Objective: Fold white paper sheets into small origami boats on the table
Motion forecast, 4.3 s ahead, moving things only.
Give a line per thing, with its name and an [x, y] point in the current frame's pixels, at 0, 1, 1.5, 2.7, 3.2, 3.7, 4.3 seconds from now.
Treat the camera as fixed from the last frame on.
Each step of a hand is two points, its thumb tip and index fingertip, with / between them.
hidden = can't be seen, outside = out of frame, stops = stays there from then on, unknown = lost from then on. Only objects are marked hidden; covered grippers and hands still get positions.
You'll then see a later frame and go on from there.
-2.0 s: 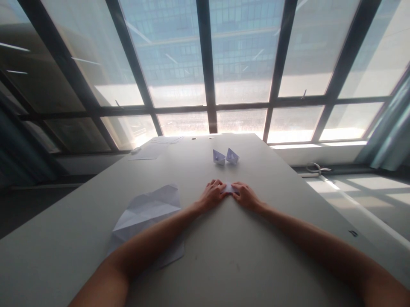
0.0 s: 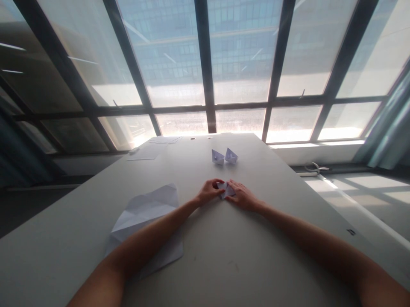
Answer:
white origami paper boat: [226, 190] [229, 203] [229, 202] [227, 185] [226, 178] [224, 180] [223, 183]
left hand: [227, 191]/[224, 182] [230, 192]/[223, 201] [230, 190]/[224, 201] [218, 175]/[221, 178] [208, 170]/[212, 171] [219, 179]/[219, 171] [223, 182]/[222, 180]
right hand: [226, 197]/[226, 182] [228, 190]/[229, 195] [229, 190]/[231, 195] [239, 176]/[240, 183] [243, 173]/[243, 178] [242, 174]/[242, 176] [232, 186]/[233, 185]

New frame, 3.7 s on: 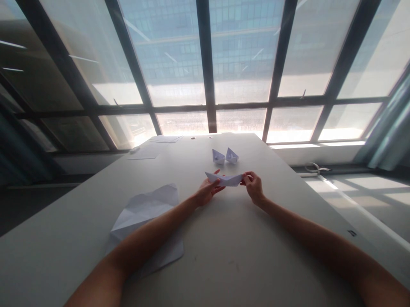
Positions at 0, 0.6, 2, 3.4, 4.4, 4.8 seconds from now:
white origami paper boat: [225, 180] [223, 183] [229, 187] [220, 179] [221, 184] [224, 192]
left hand: [219, 178]/[220, 170] [223, 182]/[223, 179] [226, 184]/[229, 186] [222, 180]/[222, 181] [225, 183]/[226, 183] [213, 172]/[215, 175]
right hand: [242, 174]/[243, 176] [233, 186]/[233, 185] [229, 188]/[232, 196] [226, 189]/[229, 197] [227, 192]/[233, 200] [230, 198]/[238, 202]

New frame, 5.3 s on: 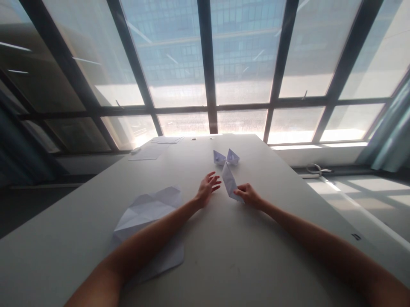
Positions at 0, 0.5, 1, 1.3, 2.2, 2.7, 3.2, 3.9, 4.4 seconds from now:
white origami paper boat: [230, 182] [227, 179] [232, 185] [231, 187] stops
left hand: [217, 176]/[217, 173] [229, 185]/[226, 175] [230, 189]/[230, 176] [229, 188]/[232, 189] [228, 191]/[232, 187] unknown
right hand: [234, 192]/[240, 198] [229, 196]/[235, 200] [234, 185]/[234, 191] [232, 188]/[232, 191] [236, 191]/[235, 191] [236, 189]/[234, 186] [236, 189]/[232, 185] [234, 188]/[233, 186] [242, 180]/[242, 182]

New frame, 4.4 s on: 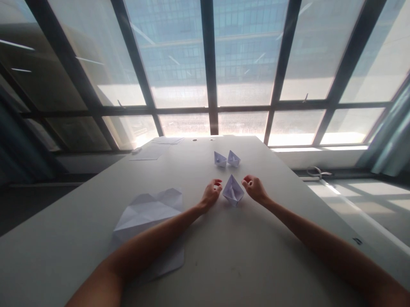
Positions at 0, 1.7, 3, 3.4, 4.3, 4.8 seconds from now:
white origami paper boat: [233, 191] [250, 160] stops
creased white paper sheet: [151, 225] [151, 225] [243, 213] [242, 211] stops
left hand: [220, 186]/[222, 182] [218, 183]/[222, 185] [241, 193]/[246, 184] [224, 187]/[226, 181] [237, 196]/[240, 186] [235, 200]/[237, 190]
right hand: [243, 182]/[243, 184] [245, 156]/[249, 154] [242, 190]/[242, 182] [244, 190]/[246, 181] [237, 195]/[236, 185] [245, 190]/[244, 183]

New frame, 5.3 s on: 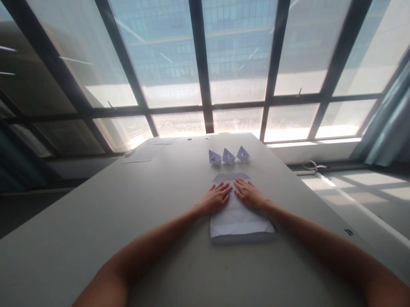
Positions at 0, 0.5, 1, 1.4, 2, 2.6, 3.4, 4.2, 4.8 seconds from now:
left hand: [230, 197]/[233, 187] [229, 197]/[234, 188] [224, 193]/[229, 185] [230, 198]/[234, 188] [237, 205]/[237, 188] [237, 204]/[235, 188] [233, 198]/[232, 185] [235, 203]/[235, 187] unknown
right hand: [235, 191]/[234, 182] [236, 192]/[229, 181] [235, 194]/[232, 183] [238, 191]/[236, 182] [234, 195]/[231, 185] [246, 185]/[244, 178] [236, 196]/[230, 185] [239, 189]/[238, 181] [242, 187]/[242, 180]

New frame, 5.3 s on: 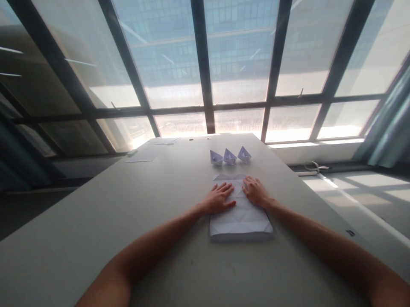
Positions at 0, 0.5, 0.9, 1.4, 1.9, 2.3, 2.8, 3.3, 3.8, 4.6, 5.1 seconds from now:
right hand: [243, 187]/[242, 180] [237, 192]/[234, 183] [243, 187]/[242, 181] [244, 187]/[244, 180] [243, 187]/[242, 182] [236, 196]/[230, 186] [240, 189]/[240, 181] [243, 188]/[243, 181] [236, 195]/[231, 186] [238, 191]/[235, 183] [234, 199]/[230, 188]

